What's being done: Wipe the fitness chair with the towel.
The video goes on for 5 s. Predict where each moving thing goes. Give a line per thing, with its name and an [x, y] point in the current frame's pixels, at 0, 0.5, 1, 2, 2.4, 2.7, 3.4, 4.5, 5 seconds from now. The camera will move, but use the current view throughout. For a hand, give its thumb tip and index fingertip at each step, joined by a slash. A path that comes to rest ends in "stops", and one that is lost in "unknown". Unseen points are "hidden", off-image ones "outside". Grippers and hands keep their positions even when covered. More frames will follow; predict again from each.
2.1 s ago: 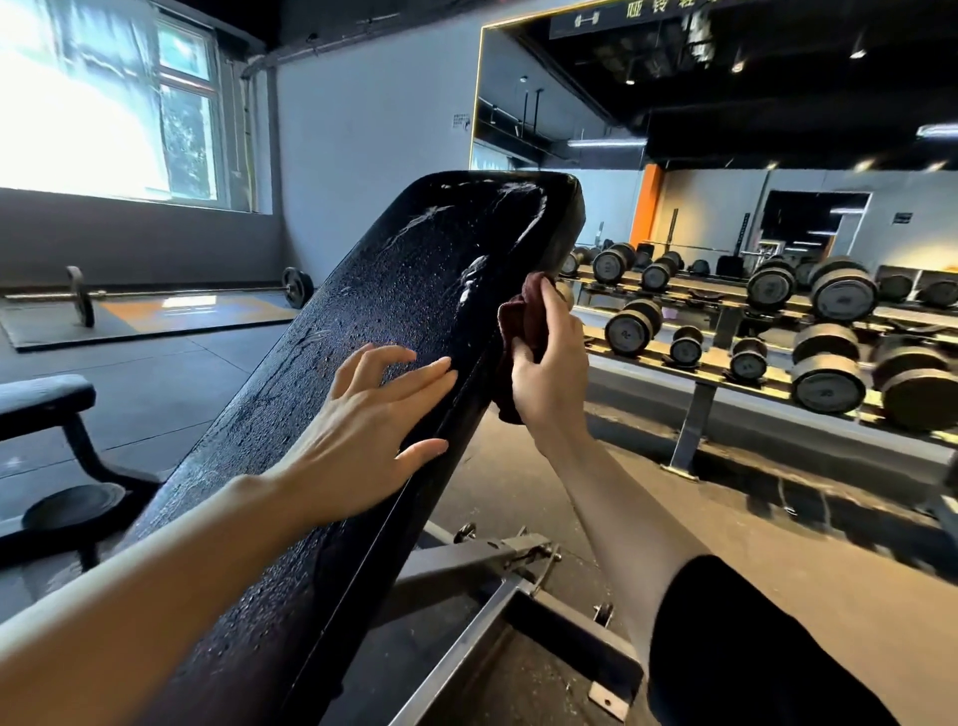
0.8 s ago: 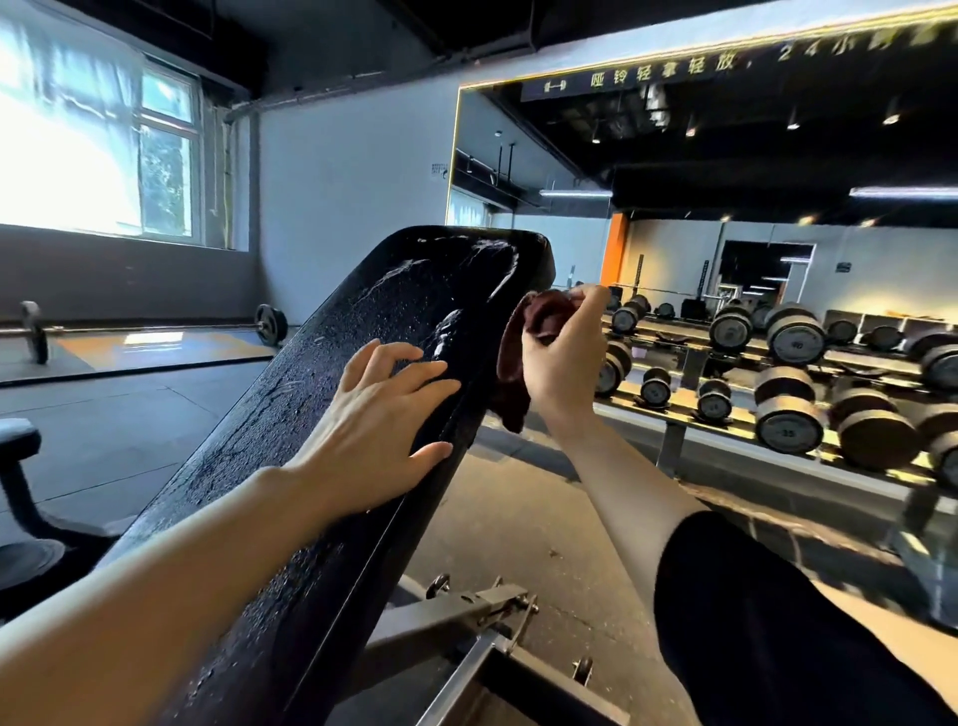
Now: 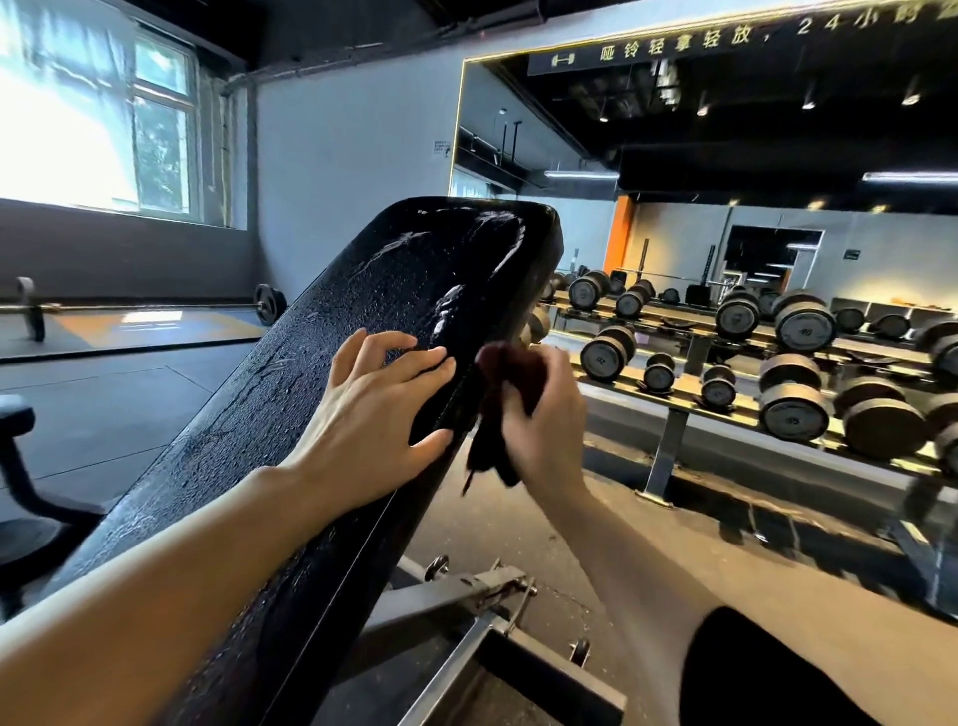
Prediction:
dark maroon towel: [500, 401] [494, 382] [426, 516] [337, 643] outside outside [345, 284] [447, 215] [536, 238]
left hand: [455, 428]/[452, 363] [462, 430]/[451, 353] [361, 560]/[357, 485] [290, 665]/[295, 587] outside/[204, 669] outside [350, 301]/[323, 217] [469, 219]/[476, 191] [537, 236]/[558, 212]
right hand: [506, 384]/[525, 351] [510, 377]/[514, 336] [452, 517]/[452, 453] [367, 644]/[362, 575] outside/[305, 696] outside/[299, 721] [459, 334]/[462, 303] [515, 258]/[539, 224] [522, 263]/[552, 225]

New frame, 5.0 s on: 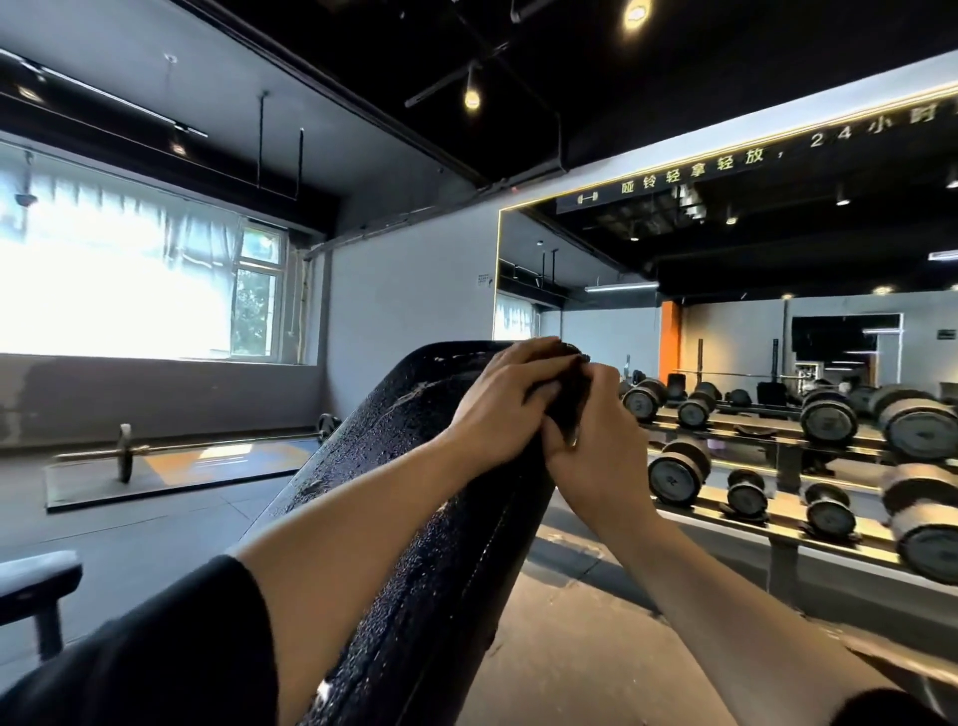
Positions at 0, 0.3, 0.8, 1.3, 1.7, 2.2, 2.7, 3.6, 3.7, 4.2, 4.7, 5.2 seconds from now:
dark maroon towel: [557, 382] [553, 376] [535, 351] [546, 356] [540, 367] [503, 356] [532, 364] [457, 360] [423, 355] [426, 352] [455, 367] [498, 362]
left hand: [557, 380]/[579, 351] [541, 373]/[557, 345] [535, 362]/[555, 339] [547, 360]/[556, 333] [539, 377]/[550, 357] [525, 347]/[516, 342] [557, 358]/[545, 353] [473, 357]/[487, 346] [431, 357]/[442, 342] [429, 354]/[433, 340] [474, 368]/[473, 345] [527, 367]/[526, 345]
right hand: [542, 413]/[572, 367] [536, 411]/[577, 361] [582, 357]/[569, 346] [552, 373]/[560, 341] [551, 387]/[566, 346] [585, 405]/[579, 353] [593, 366]/[570, 336] [545, 369]/[543, 352] [547, 378]/[543, 352] [546, 383]/[542, 353] [547, 393]/[570, 344] [562, 400]/[580, 342]

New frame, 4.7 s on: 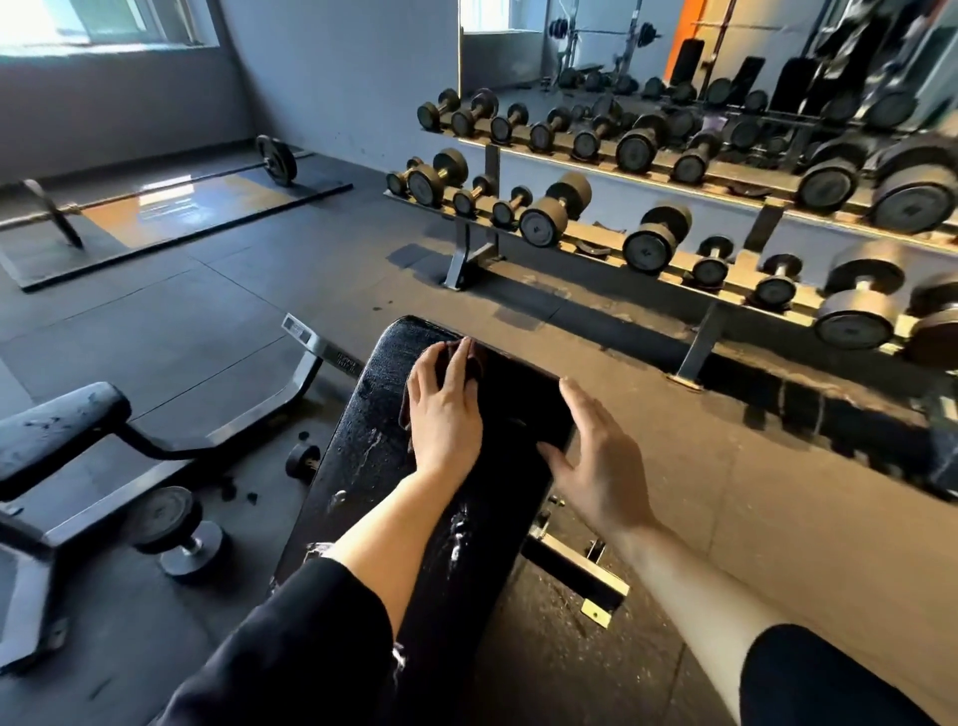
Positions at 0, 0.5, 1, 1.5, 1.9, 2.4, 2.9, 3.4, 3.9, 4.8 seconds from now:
dark maroon towel: [443, 377] [489, 399] [526, 409] [557, 371] [575, 328] [498, 340] [471, 324] [445, 313] [453, 318] [517, 288]
left hand: [463, 381]/[458, 339] [519, 408]/[518, 364] [540, 424]/[547, 382] [551, 361]/[545, 358] [518, 347]/[512, 328] [466, 354]/[444, 330] [488, 353]/[425, 329] [488, 357]/[432, 322] [495, 341]/[413, 324] [504, 316]/[466, 261]
right hand: [537, 449]/[564, 382] [550, 460]/[575, 379] [589, 460]/[601, 397] [563, 378]/[575, 310] [582, 314]/[577, 301] [513, 356]/[491, 343] [489, 344]/[457, 329] [470, 334]/[435, 315] [490, 347]/[445, 322] [549, 282]/[526, 236]

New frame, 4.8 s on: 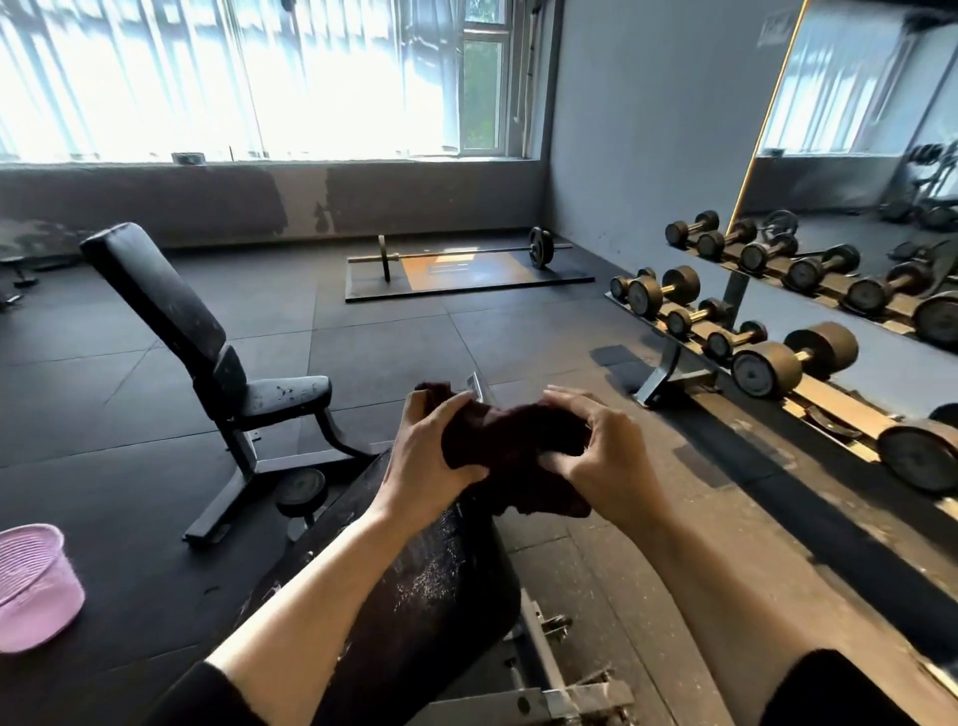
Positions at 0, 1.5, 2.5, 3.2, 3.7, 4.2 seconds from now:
dark maroon towel: [509, 446] [457, 445] [451, 504] [452, 604] [453, 616] [428, 605]
left hand: [483, 469]/[471, 398] [453, 514]/[429, 453] [425, 544]/[416, 495] [388, 640]/[386, 585] [355, 631]/[367, 573] [342, 656]/[361, 573]
right hand: [544, 454]/[541, 396] [444, 445]/[432, 427] [473, 510]/[445, 478] [487, 619]/[452, 560] [412, 671]/[404, 617] [390, 649]/[398, 598]

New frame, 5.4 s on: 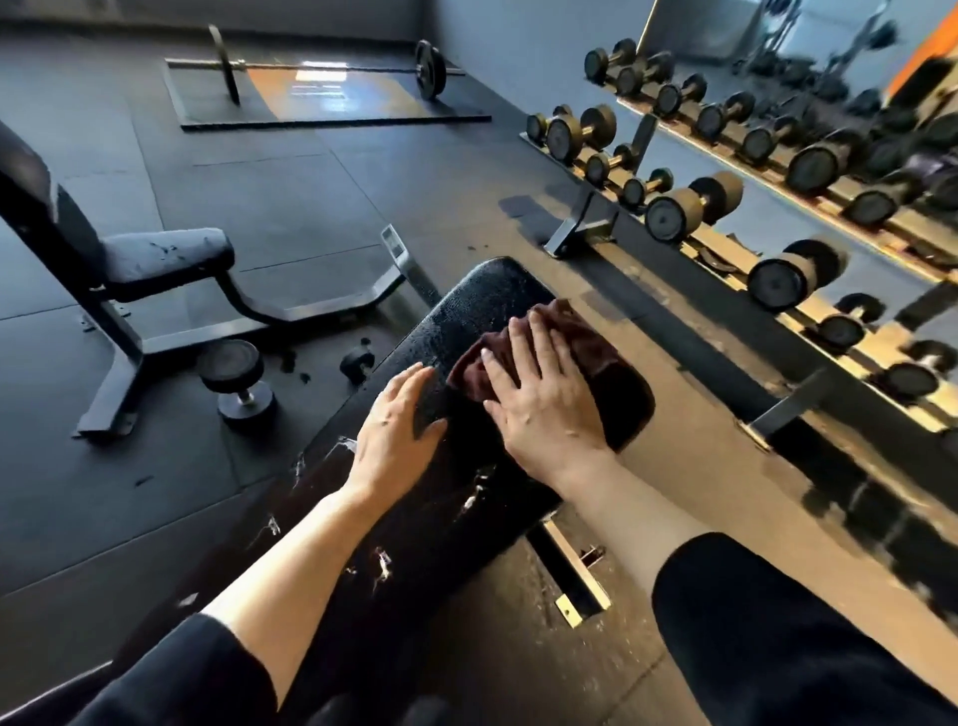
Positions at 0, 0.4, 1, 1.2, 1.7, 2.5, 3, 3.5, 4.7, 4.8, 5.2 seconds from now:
dark maroon towel: [531, 356] [512, 337] [476, 332] [482, 295] [474, 295] [395, 403] [419, 419] [497, 428] [486, 523] [517, 498] [451, 546]
left hand: [439, 423]/[430, 366] [429, 430]/[416, 370] [434, 401]/[402, 347] [429, 401]/[394, 348] [395, 420]/[362, 376] [379, 478]/[342, 423] [391, 511]/[359, 449] [426, 545]/[397, 469] [414, 630]/[380, 561] [398, 635]/[367, 565] [392, 648]/[381, 566]
right hand: [489, 404]/[493, 354] [481, 366]/[489, 318] [441, 374]/[440, 327] [456, 310]/[458, 268] [441, 312]/[448, 273] [372, 440]/[367, 397] [401, 451]/[410, 409] [468, 449]/[479, 397] [472, 559]/[462, 503] [494, 530]/[499, 473] [434, 575]/[426, 521]

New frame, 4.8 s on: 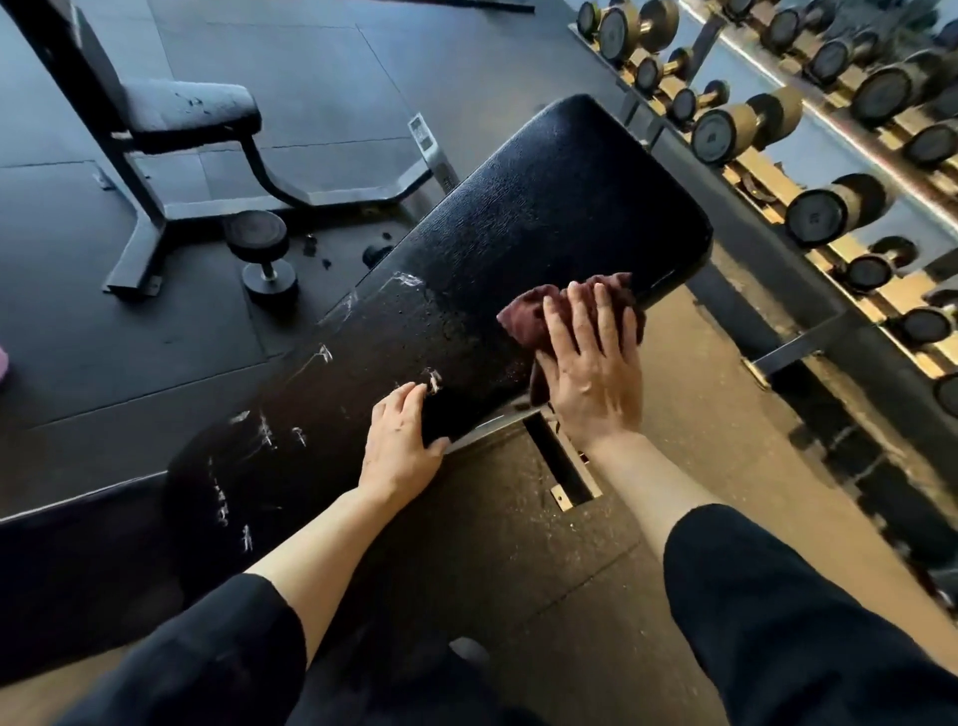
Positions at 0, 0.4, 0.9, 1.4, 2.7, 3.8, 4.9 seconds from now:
dark maroon towel: [569, 322] [499, 365] [488, 368] [438, 369] [398, 276] [373, 302] [429, 388]
left hand: [445, 435]/[418, 379] [441, 442]/[433, 379] [426, 442]/[426, 387] [390, 424]/[375, 364] [370, 365]/[340, 323] [337, 411]/[292, 368] [416, 453]/[384, 411]
right hand: [543, 349]/[555, 299] [482, 388]/[478, 342] [476, 399]/[471, 350] [422, 397]/[410, 351] [380, 294]/[379, 255] [353, 323]/[355, 285] [422, 425]/[411, 378]

